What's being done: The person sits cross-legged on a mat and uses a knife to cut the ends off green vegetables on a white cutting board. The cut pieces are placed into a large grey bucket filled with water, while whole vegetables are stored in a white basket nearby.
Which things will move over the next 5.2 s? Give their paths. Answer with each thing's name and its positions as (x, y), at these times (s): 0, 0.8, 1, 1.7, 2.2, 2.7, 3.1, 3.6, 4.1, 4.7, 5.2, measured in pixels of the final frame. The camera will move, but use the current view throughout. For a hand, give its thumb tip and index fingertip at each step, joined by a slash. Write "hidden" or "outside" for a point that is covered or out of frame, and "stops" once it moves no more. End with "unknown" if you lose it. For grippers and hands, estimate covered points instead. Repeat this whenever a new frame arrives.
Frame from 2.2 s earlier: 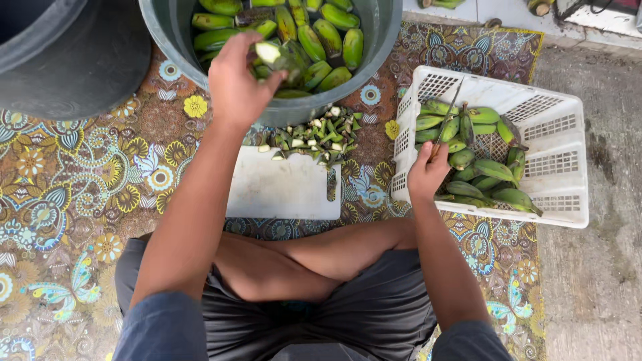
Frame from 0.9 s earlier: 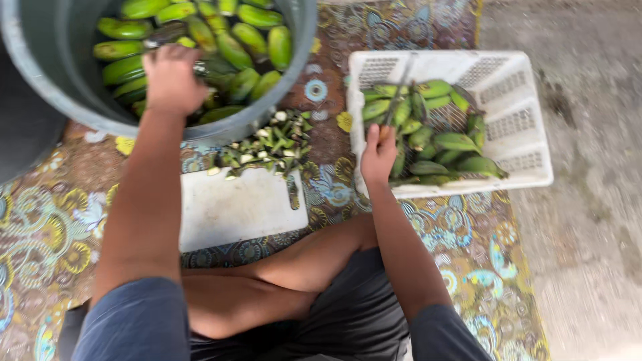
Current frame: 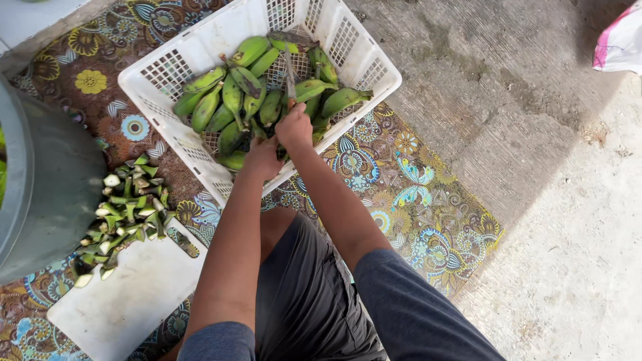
kitchen knife: (291, 83) (296, 69) (297, 64) (206, 114) (100, 325) (104, 312) (109, 320) (111, 316) (112, 314) (117, 307) (108, 308)
plump green banana: (259, 135) (255, 134) (246, 134) (78, 319) (102, 312) (100, 317) (107, 315) stops
left hand: (283, 160)/(277, 134) (245, 136)/(239, 129) (235, 137)/(230, 127) (62, 339)/(49, 338) (101, 333)/(93, 324) (101, 325)/(100, 315) (110, 320)/(110, 318) (110, 318)/(104, 313) stops
right hand: (282, 117)/(294, 114) (286, 94)/(297, 100) (284, 93)/(298, 100) (208, 134)/(217, 125) (115, 334)/(128, 325) (121, 319)/(137, 317) (131, 327)/(144, 327) (132, 323)/(144, 323) (135, 319)/(146, 320) (136, 312)/(150, 312) (118, 316)/(142, 310)

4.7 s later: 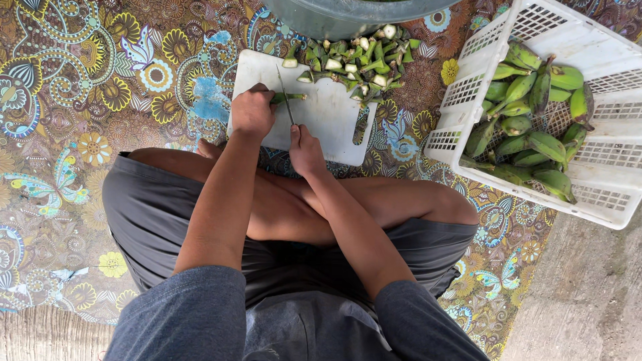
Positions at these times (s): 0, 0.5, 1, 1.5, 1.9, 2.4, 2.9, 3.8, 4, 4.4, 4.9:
kitchen knife: (288, 105) (285, 99) (296, 122) (292, 120) (288, 109) (286, 110) (285, 105) (281, 113) (278, 106) (304, 106) (309, 114)
plump green banana: (271, 98) (271, 99) (270, 96) (269, 94) (266, 94) (269, 93) (268, 94) (264, 91) (263, 90) (264, 85) (275, 114)
left hand: (272, 107)/(273, 98) (272, 106)/(273, 95) (271, 105)/(271, 94) (270, 96)/(270, 87) (264, 112)/(257, 77) (270, 105)/(262, 88) (263, 106)/(265, 84) (257, 106)/(260, 84) (257, 103)/(259, 83) (270, 97)/(255, 79) (267, 110)/(268, 95)
right hand: (297, 126)/(292, 134) (290, 114)/(291, 127) (306, 137)/(310, 143) (299, 137)/(302, 141) (298, 126)/(297, 134) (292, 126)/(291, 135) (295, 124)/(294, 132) (288, 131)/(288, 142) (284, 124)/(282, 136) (309, 122)/(318, 137) (314, 130)/(311, 137)

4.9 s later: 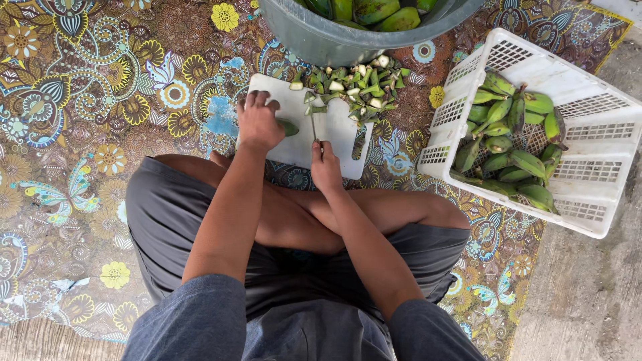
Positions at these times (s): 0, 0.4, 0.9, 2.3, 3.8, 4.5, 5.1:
kitchen knife: (314, 128) (302, 130) (294, 129) (295, 127) (294, 130) (302, 140) (371, 126)
plump green banana: (283, 127) (285, 121) (283, 121) (283, 121) (283, 121) (282, 115) (290, 111)
left hand: (276, 124)/(278, 111) (279, 127)/(283, 124) (280, 126)/(283, 119) (282, 130)/(283, 118) (281, 130)/(282, 117) (281, 123)/(279, 110) (294, 122)/(294, 105)
right hand: (318, 142)/(315, 149) (311, 152)/(305, 157) (302, 149)/(297, 153) (304, 148)/(298, 153) (303, 148)/(301, 150) (308, 150)/(308, 162) (369, 143)/(376, 146)

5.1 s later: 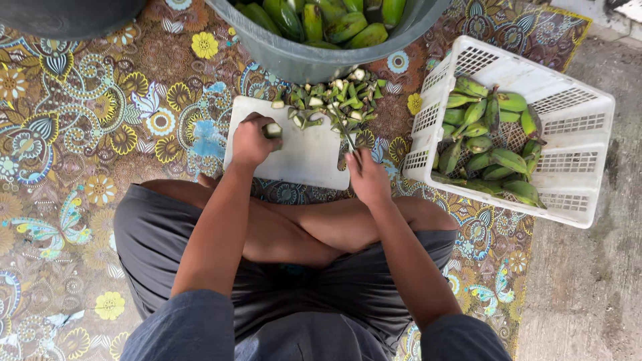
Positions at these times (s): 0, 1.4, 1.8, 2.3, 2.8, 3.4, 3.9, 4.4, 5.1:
kitchen knife: (348, 138) (542, 101) (553, 153) (548, 145) (562, 151) (560, 155) (324, 147) (360, 121) (304, 136)
plump green banana: (270, 130) outside outside hidden hidden hidden hidden hidden hidden
slender green banana: hidden (460, 157) (460, 157) (470, 149) (481, 154) (334, 129) (262, 144) (276, 136) (273, 131)
left hand: (274, 141)/(273, 124) outside (491, 92)/(499, 87) (459, 172)/(465, 140) (465, 155)/(474, 144) (315, 149)/(323, 123) (257, 152)/(254, 138) (271, 144)/(269, 131) (264, 141)/(266, 130)
right hand: (347, 154)/(355, 157) (514, 123)/(520, 129) (533, 172)/(538, 174) (534, 164)/(531, 172) (545, 168)/(536, 175) (546, 167)/(545, 171) (337, 153)/(340, 162) (361, 132)/(359, 139) (310, 148)/(309, 157)

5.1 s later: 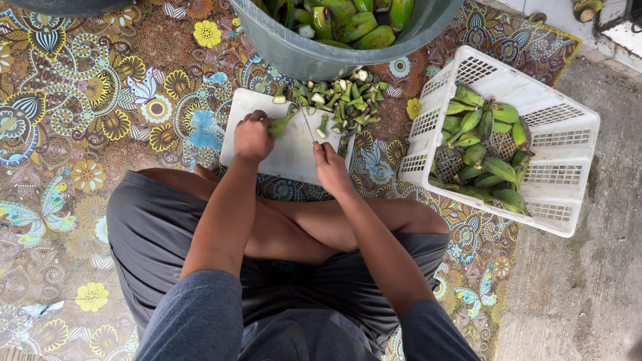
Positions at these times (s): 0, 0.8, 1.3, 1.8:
kitchen knife: (311, 133) (283, 138) (286, 142) (287, 141)
right hand: (317, 145)/(314, 154) (290, 153)/(288, 164) (293, 159)/(288, 167) (296, 160)/(290, 168)

